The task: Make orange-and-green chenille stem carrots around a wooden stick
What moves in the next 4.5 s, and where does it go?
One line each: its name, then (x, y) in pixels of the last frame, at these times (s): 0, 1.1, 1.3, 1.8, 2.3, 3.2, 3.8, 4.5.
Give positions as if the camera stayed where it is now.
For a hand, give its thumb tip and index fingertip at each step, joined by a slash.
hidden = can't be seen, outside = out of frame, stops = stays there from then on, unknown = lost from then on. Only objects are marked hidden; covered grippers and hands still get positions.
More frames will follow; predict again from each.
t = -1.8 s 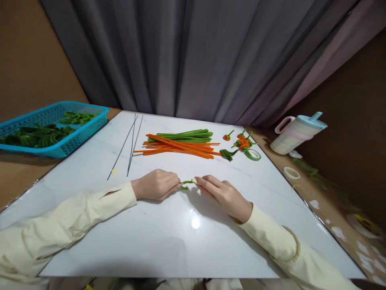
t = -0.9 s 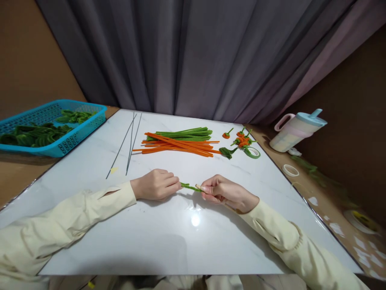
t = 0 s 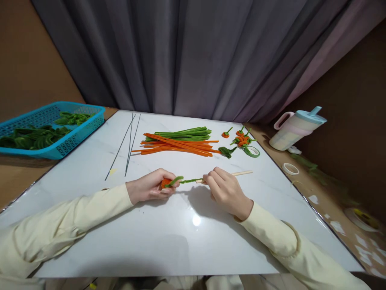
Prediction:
orange-and-green chenille stem carrot: (173, 183) (178, 183) (180, 180) (178, 181) (174, 186) (182, 189) (181, 168) (189, 180)
wooden stick: (224, 176) (201, 179) (202, 181) (219, 181) (226, 174) (223, 180) (216, 187) (213, 194)
left hand: (180, 183)/(171, 186) (179, 186)/(184, 180) (177, 181)/(182, 180) (182, 188)/(177, 190) (181, 184)/(179, 189) (179, 191)/(184, 188) (185, 170)/(183, 170) (189, 184)/(188, 181)
right hand: (208, 179)/(206, 188) (203, 178)/(207, 187) (203, 181)/(206, 189) (210, 182)/(203, 187) (207, 179)/(206, 184) (208, 177)/(206, 182) (203, 169)/(198, 172) (199, 175)/(200, 188)

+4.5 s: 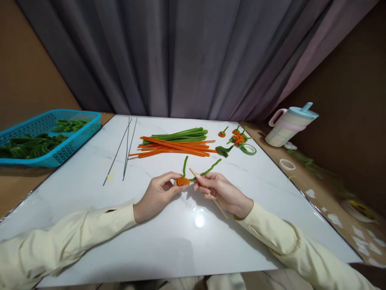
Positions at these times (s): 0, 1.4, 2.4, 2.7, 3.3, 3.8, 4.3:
orange-and-green chenille stem carrot: (185, 181) (178, 178) (179, 191) (179, 193) (180, 188) (177, 179) (179, 184)
wooden stick: (209, 193) (218, 179) (206, 209) (204, 212) (203, 213) (201, 216) (208, 205)
left hand: (185, 185)/(185, 182) (179, 176)/(177, 180) (178, 195)/(180, 190) (178, 196)/(180, 191) (181, 189)/(182, 189) (181, 179)/(180, 181) (181, 183)/(180, 186)
right hand: (195, 175)/(197, 188) (207, 186)/(197, 183) (195, 199)/(183, 209) (194, 203)/(184, 214) (189, 207)/(181, 214) (188, 211)/(181, 216) (194, 196)/(182, 200)

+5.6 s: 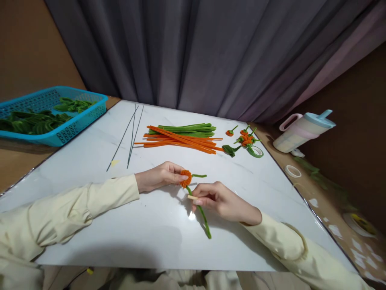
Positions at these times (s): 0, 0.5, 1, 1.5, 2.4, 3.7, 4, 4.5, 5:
orange-and-green chenille stem carrot: (186, 180) (186, 180) (186, 178) (187, 178) (190, 186) (187, 196) (187, 195) (188, 192) (188, 186)
wooden stick: (208, 203) (209, 205) (209, 204) (208, 206) (212, 207) (213, 212) (213, 212) (211, 214) (213, 210)
left hand: (189, 179)/(187, 183) (189, 180)/(187, 184) (190, 178)/(186, 183) (190, 177)/(187, 182) (192, 187)/(191, 188) (188, 195)/(191, 196) (188, 194)/(192, 195) (190, 191)/(192, 190) (191, 188)/(193, 184)
right hand: (192, 199)/(196, 206) (195, 204)/(191, 205) (192, 204)/(188, 208) (191, 206)/(196, 218) (197, 201)/(189, 203) (199, 206)/(190, 215) (199, 208)/(195, 217) (200, 212)/(190, 220) (201, 209)/(189, 213)

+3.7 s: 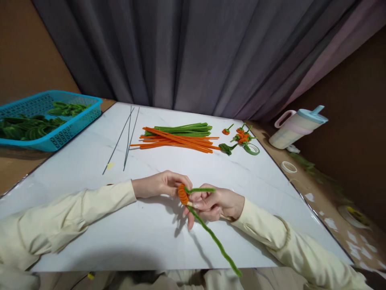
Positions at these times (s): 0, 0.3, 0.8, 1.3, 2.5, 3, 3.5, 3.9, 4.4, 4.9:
orange-and-green chenille stem carrot: (184, 196) (184, 195) (185, 192) (185, 186) (184, 181) (184, 178) stops
left hand: (184, 195)/(188, 196) (185, 194)/(188, 195) (186, 191)/(189, 190) (187, 188)/(190, 184) (185, 182)/(189, 178) (185, 179)/(188, 176) (184, 176)/(186, 174) stops
right hand: (196, 206)/(187, 215) (196, 208)/(192, 217) (197, 212)/(187, 220) (197, 208)/(186, 213) (198, 206)/(187, 209) (198, 203)/(184, 205) (199, 200)/(187, 204) (201, 197)/(187, 202) (202, 203)/(189, 208) (198, 207)/(188, 208)

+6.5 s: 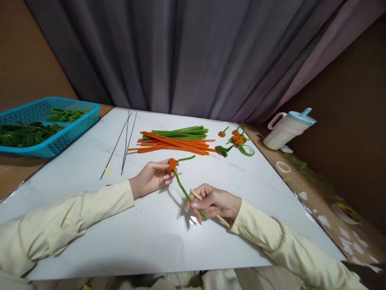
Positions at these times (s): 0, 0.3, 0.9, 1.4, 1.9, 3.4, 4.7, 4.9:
orange-and-green chenille stem carrot: (174, 168) (171, 164) (170, 163) (170, 163) (172, 163) (175, 158) (176, 173) (177, 174)
wooden stick: (210, 209) (211, 209) (212, 209) (212, 209) (212, 210) (217, 170) (202, 179) (202, 179)
left hand: (172, 168)/(174, 165) (170, 165)/(172, 163) (170, 164)/(171, 162) (169, 164)/(171, 161) (171, 164)/(173, 164) (166, 164)/(178, 161) (173, 174)/(176, 180) (173, 173)/(175, 181)
right hand: (194, 206)/(188, 210) (195, 206)/(187, 209) (196, 206)/(187, 209) (196, 210)/(186, 211) (196, 211)/(184, 212) (203, 153)/(206, 156) (180, 164)/(182, 176) (182, 167)/(185, 179)

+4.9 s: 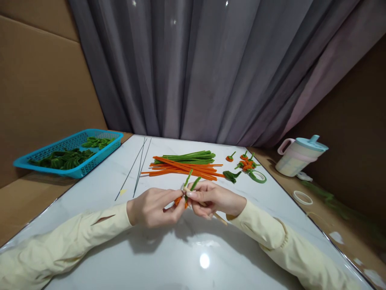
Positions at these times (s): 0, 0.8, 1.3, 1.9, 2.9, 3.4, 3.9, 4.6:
orange-and-green chenille stem carrot: (183, 200) (185, 212) (186, 216) (181, 204) (180, 191) (181, 191) (178, 190) (178, 213)
wooden stick: (206, 206) (195, 207) (194, 207) (197, 204) (196, 206) (196, 207) (202, 191) (197, 198)
left hand: (180, 199)/(182, 207) (176, 213)/(189, 209) (176, 214)/(192, 217) (177, 201)/(181, 197) (182, 190)/(181, 189) (182, 189)/(181, 187) (180, 189)/(179, 189) (179, 213)/(175, 210)
right hand: (187, 193)/(190, 205) (193, 214)/(194, 211) (192, 212)/(193, 215) (192, 216)/(195, 207) (191, 208)/(192, 213) (186, 210)/(193, 214) (190, 191)/(194, 185) (189, 200)/(189, 206)

